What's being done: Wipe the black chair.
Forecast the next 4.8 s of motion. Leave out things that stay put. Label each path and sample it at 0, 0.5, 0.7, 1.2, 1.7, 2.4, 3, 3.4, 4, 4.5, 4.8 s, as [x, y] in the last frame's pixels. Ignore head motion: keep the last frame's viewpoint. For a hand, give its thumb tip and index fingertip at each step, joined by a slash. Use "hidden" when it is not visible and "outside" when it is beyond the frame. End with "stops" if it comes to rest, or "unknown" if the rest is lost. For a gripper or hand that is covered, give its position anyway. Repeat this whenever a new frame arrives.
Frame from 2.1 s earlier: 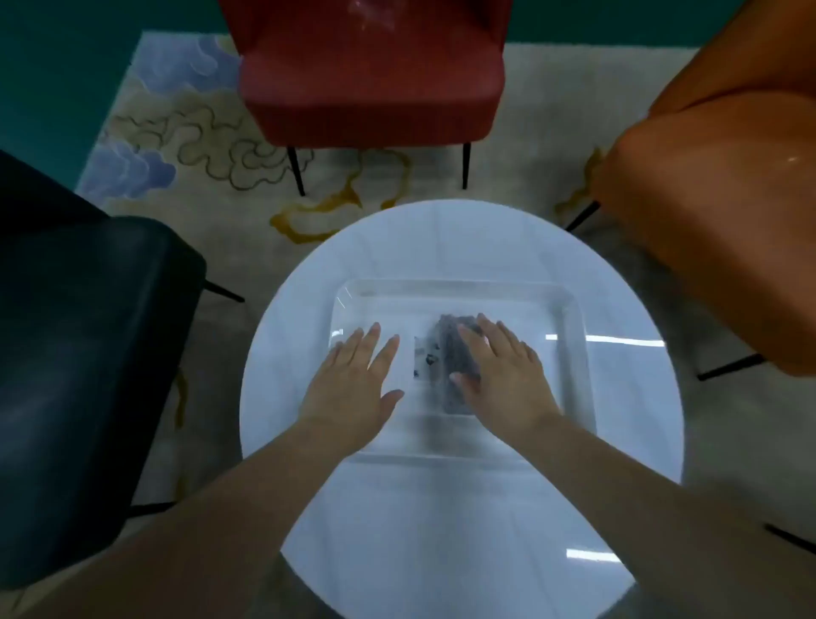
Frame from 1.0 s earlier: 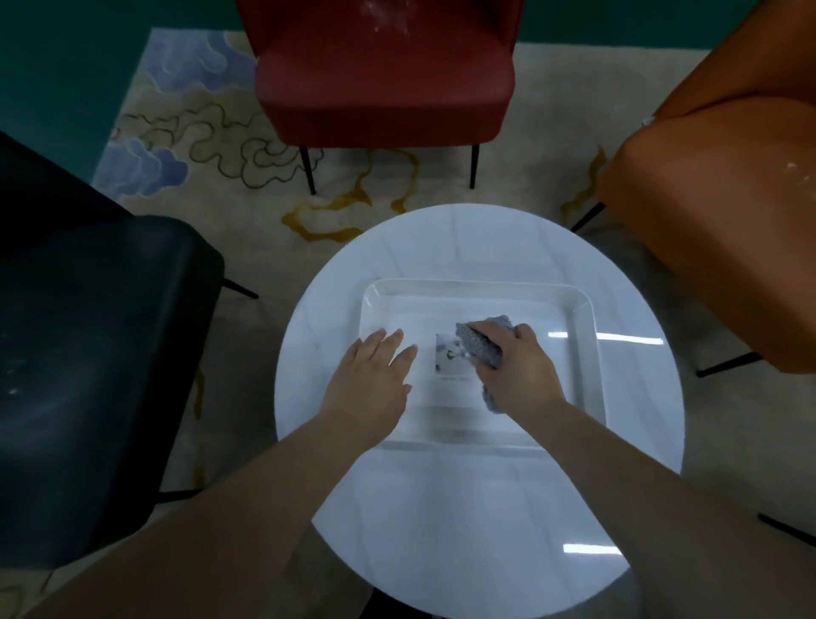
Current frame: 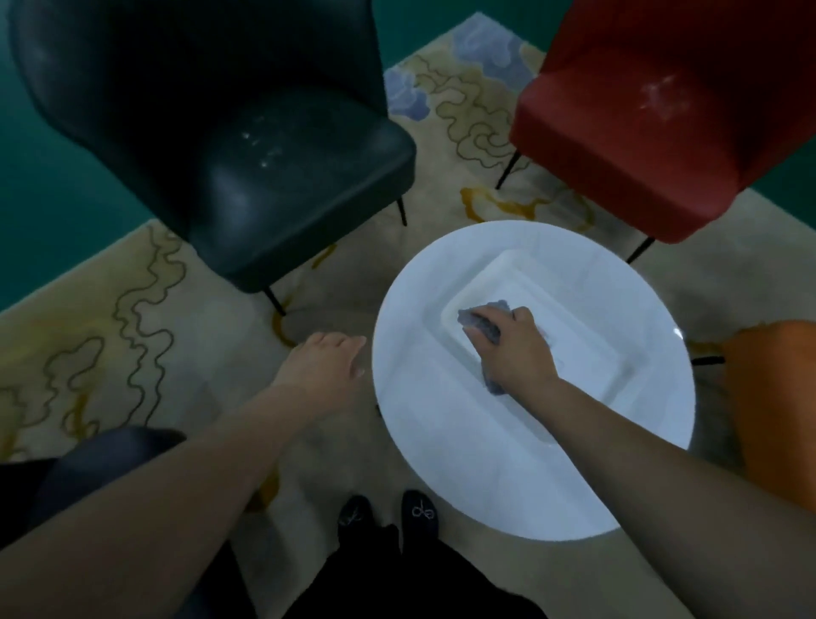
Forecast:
gray rag: [485, 328] [287, 387] [207, 452] [21, 610] outside outside outside outside outside outside outside
left hand: [364, 359]/[363, 328] [148, 508]/[140, 468] [74, 607]/[61, 564] outside outside outside outside outside outside outside outside
right hand: [471, 324]/[473, 309] [268, 395]/[270, 367] [188, 467]/[192, 432] outside outside outside outside outside outside outside outside

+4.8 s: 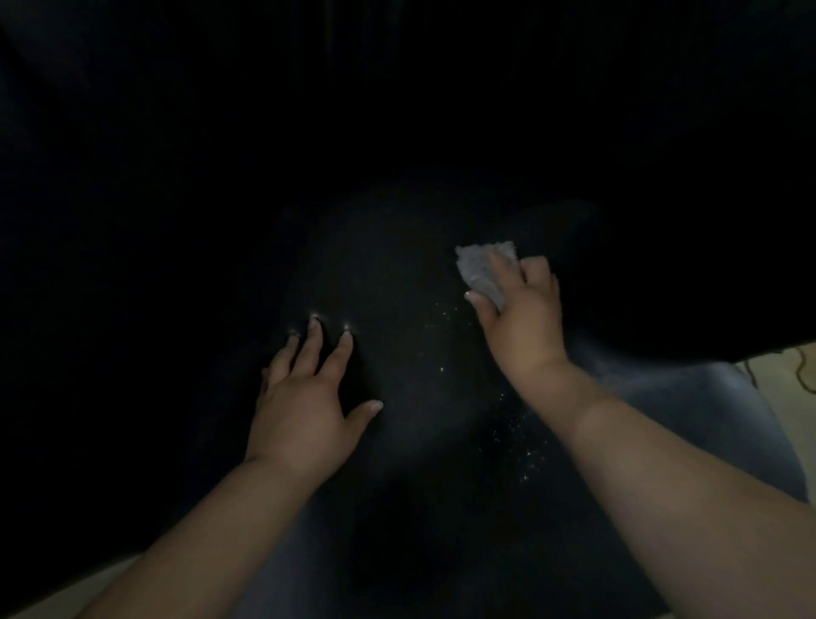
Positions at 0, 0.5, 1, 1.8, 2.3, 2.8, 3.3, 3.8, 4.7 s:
gray rag: [485, 271] [497, 272] [393, 323] [542, 268] [568, 288] [574, 309] [586, 352] [620, 372] [448, 409]
left hand: [380, 396]/[347, 325] [382, 396]/[347, 325] [381, 393]/[342, 321] [391, 389]/[360, 321] [440, 393]/[431, 323] [435, 398]/[428, 330] [440, 428]/[433, 357] [439, 449]/[437, 372] [396, 458]/[400, 384]
right hand: [475, 290]/[488, 253] [502, 300]/[497, 267] [412, 354]/[392, 309] [557, 290]/[551, 255] [571, 310]/[575, 274] [579, 339]/[579, 299] [606, 392]/[611, 334] [631, 405]/[637, 353] [461, 452]/[464, 391]

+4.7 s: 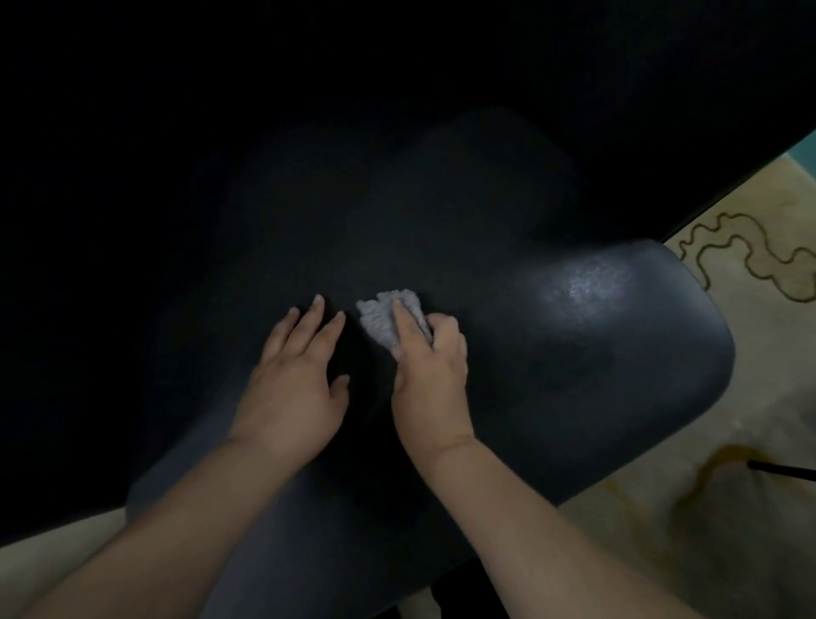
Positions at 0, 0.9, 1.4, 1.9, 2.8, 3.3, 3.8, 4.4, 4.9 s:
gray rag: [388, 319] [341, 330] [310, 311] [333, 366] [316, 361] [313, 310] [304, 283] [315, 319] [49, 259]
left hand: [344, 372]/[337, 303] [302, 395]/[287, 327] [281, 379]/[263, 317] [276, 382]/[260, 321] [255, 429]/[239, 363] [149, 434]/[132, 341] [137, 400]/[136, 316] [61, 428]/[126, 294] outside
right hand: [408, 358]/[399, 298] [331, 339]/[346, 321] [303, 312]/[319, 298] [326, 374]/[341, 357] [312, 376]/[320, 347] [296, 308]/[312, 272] [291, 277]/[313, 244] [293, 312]/[346, 275] outside/[139, 182]

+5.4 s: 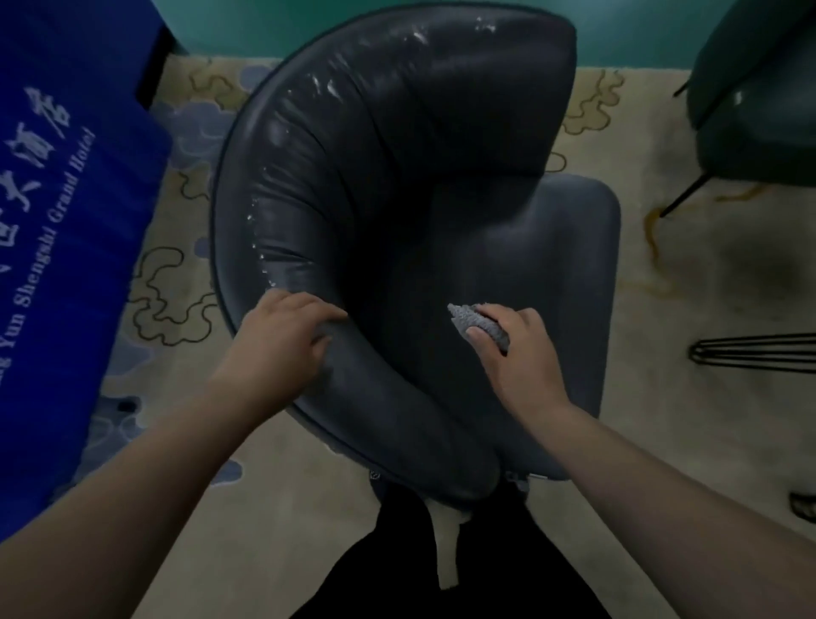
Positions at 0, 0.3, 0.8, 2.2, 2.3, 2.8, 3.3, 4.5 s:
gray rag: [477, 325] [451, 335] [347, 320] [330, 296] [340, 294] [263, 264] [288, 248] [247, 201]
left hand: [324, 334]/[341, 309] [270, 348]/[293, 321] [240, 347]/[249, 324] [250, 336]/[252, 322] [248, 334]/[250, 322] [238, 303]/[238, 271] [238, 300]/[232, 256] [236, 283]/[222, 182]
right hand: [472, 329]/[478, 307] [447, 338]/[454, 311] [341, 321]/[355, 294] [325, 300]/[330, 298] [337, 296]/[340, 301] [259, 269]/[276, 248] [282, 246]/[303, 239] [244, 202]/[265, 172]

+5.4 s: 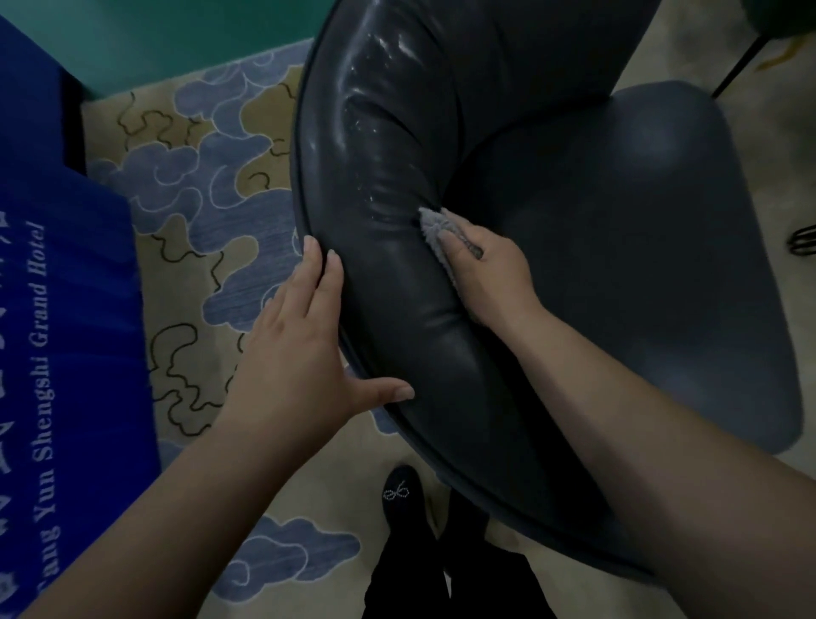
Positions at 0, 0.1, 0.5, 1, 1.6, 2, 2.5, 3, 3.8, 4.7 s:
gray rag: [441, 235] [462, 251] [433, 245] [420, 186] [412, 165] [402, 117] [395, 139] [397, 145] [350, 80] [406, 84]
left hand: [416, 391]/[333, 236] [417, 390]/[331, 234] [421, 386]/[335, 230] [396, 329]/[309, 185] [352, 244]/[305, 94] [349, 226]/[306, 90] [361, 218]/[306, 81] [360, 211]/[315, 93] [352, 196]/[314, 94] [356, 182]/[316, 60]
right hand: [443, 232]/[442, 215] [456, 250]/[453, 248] [430, 246]/[431, 216] [434, 156]/[421, 143] [410, 178]/[412, 139] [387, 115]/[397, 101] [349, 137]/[403, 122] [368, 148]/[389, 124] [333, 86]/[339, 52] [381, 84]/[394, 62]

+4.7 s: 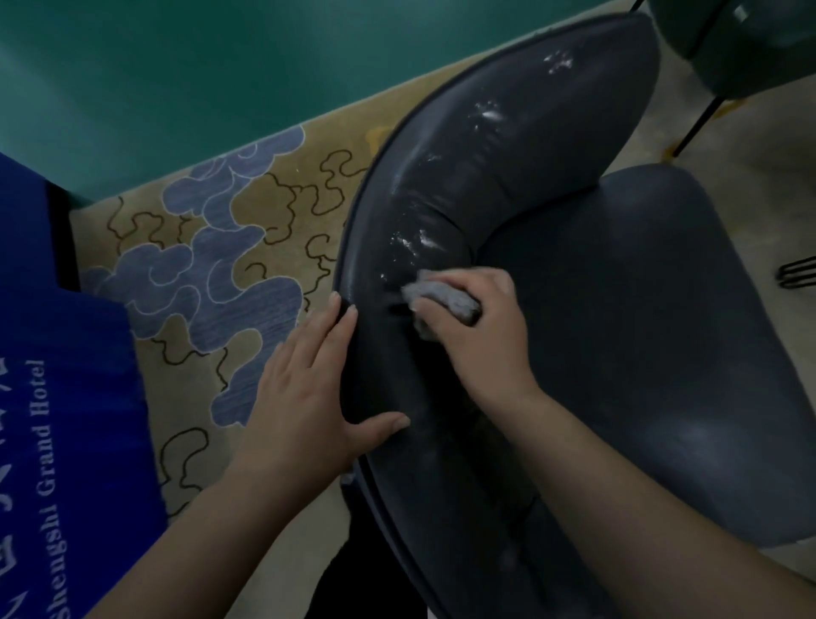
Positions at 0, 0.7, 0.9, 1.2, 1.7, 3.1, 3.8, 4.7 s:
gray rag: [440, 300] [424, 269] [423, 239] [467, 275] [478, 273] [420, 138] [466, 176] [524, 130]
left hand: [408, 416]/[351, 293] [352, 342]/[356, 210] [352, 337]/[360, 208] [371, 317]/[374, 188] [390, 306]/[389, 178] [402, 241]/[392, 141] [383, 211]/[402, 117] [445, 175]/[453, 76]
right hand: [416, 302]/[425, 279] [403, 270]/[414, 254] [406, 243]/[419, 220] [455, 270]/[464, 251] [464, 273]/[472, 258] [410, 136]/[425, 100] [462, 183]/[473, 141] [523, 134]/[539, 113]

